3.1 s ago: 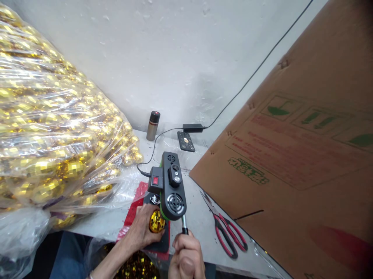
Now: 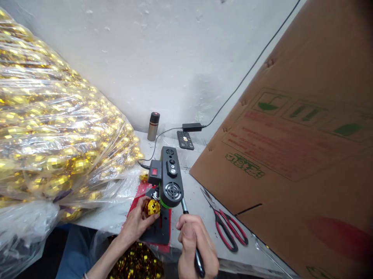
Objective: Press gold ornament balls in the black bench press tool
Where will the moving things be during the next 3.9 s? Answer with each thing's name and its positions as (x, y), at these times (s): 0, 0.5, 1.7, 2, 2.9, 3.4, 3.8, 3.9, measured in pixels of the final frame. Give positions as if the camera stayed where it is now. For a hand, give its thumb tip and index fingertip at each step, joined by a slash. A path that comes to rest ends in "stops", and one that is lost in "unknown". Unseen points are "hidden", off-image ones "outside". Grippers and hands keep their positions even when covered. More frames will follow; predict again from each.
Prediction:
gold faceted ornament ball: (152, 208) (156, 216) (159, 217) (159, 216) (160, 216) (148, 249) hidden hidden
gold faceted ornament ball: (144, 177) (144, 177) (144, 177) (144, 177) (144, 177) (142, 177) (141, 180) (141, 188)
left hand: (158, 213)/(152, 201) (156, 226)/(157, 208) (159, 228)/(160, 210) (161, 229)/(161, 209) (161, 230)/(162, 206) (141, 178)/(143, 177) (148, 178)/(146, 178) (144, 184)/(144, 183)
right hand: (187, 223)/(177, 240) (188, 226)/(177, 245) (186, 234)/(172, 248) (187, 237)/(173, 250) (180, 235)/(172, 247) unknown

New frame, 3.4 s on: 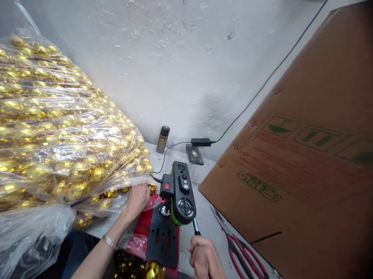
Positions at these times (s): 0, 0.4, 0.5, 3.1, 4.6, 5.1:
gold faceted ornament ball: (151, 189) (150, 192) (150, 201) (166, 234) (158, 258) hidden
left hand: (149, 190)/(151, 189) (157, 190)/(154, 190) (153, 196)/(152, 195) (166, 244)/(168, 228) (162, 267)/(160, 232) (131, 185)/(131, 188)

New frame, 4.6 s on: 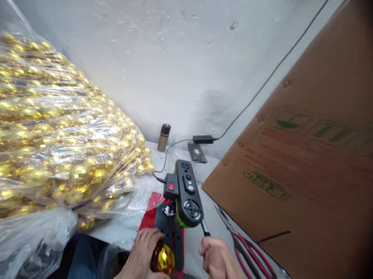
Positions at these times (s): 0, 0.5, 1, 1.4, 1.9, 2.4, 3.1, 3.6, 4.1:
black-handled metal press lever: hidden hidden hidden (208, 234) (207, 234) (208, 234) (202, 240) stops
gold faceted ornament ball: hidden (132, 188) (151, 209) (164, 228) (162, 225) (165, 230) (168, 234) stops
left hand: (167, 267)/(164, 232) (133, 185)/(133, 188) (151, 205)/(150, 199) (167, 235)/(163, 217) (165, 230)/(162, 213) (168, 238)/(167, 219) (172, 243)/(172, 224) stops

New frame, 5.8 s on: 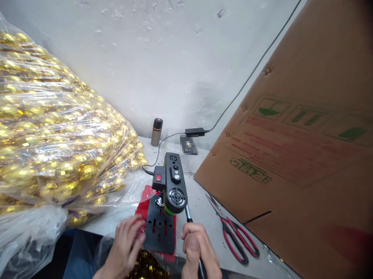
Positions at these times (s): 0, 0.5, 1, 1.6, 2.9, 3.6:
gold faceted ornament ball: hidden hidden (140, 211) (158, 219) (163, 224) (162, 224)
right hand: (192, 232)/(181, 254) (190, 237)/(180, 253) (192, 231)/(183, 249) (191, 233)/(181, 250) (190, 238)/(179, 259) (190, 248)/(176, 256)

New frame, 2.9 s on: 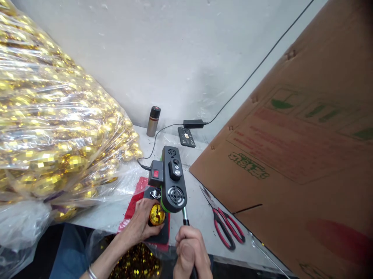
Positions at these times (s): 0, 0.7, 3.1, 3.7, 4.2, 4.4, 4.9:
black-handled metal press lever: (186, 222) (185, 223) (188, 220) (188, 221) (193, 216) (192, 216) (191, 218)
gold faceted ornament ball: hidden hidden (137, 207) (151, 213) (148, 211) (150, 210) (153, 214)
left hand: (156, 223)/(158, 207) (157, 223)/(158, 206) (142, 211)/(141, 196) (153, 222)/(156, 205) (150, 221)/(151, 200) (151, 220)/(153, 201) (150, 221)/(154, 201)
right hand: (188, 238)/(176, 259) (188, 247)/(172, 254) (190, 235)/(176, 256) (190, 236)/(176, 255) (195, 226)/(183, 245) (194, 228)/(184, 248) (191, 232)/(181, 252)

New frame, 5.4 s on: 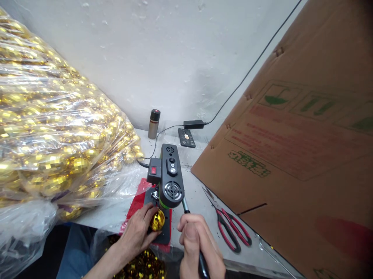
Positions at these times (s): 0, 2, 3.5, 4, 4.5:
black-handled metal press lever: (187, 212) (183, 220) hidden hidden hidden
gold faceted ornament ball: (157, 220) (158, 215) (148, 245) hidden hidden
left hand: (155, 228)/(158, 208) (161, 225)/(159, 209) (133, 216)/(134, 200) unknown
right hand: (188, 223)/(176, 241) (184, 239)/(172, 251) unknown

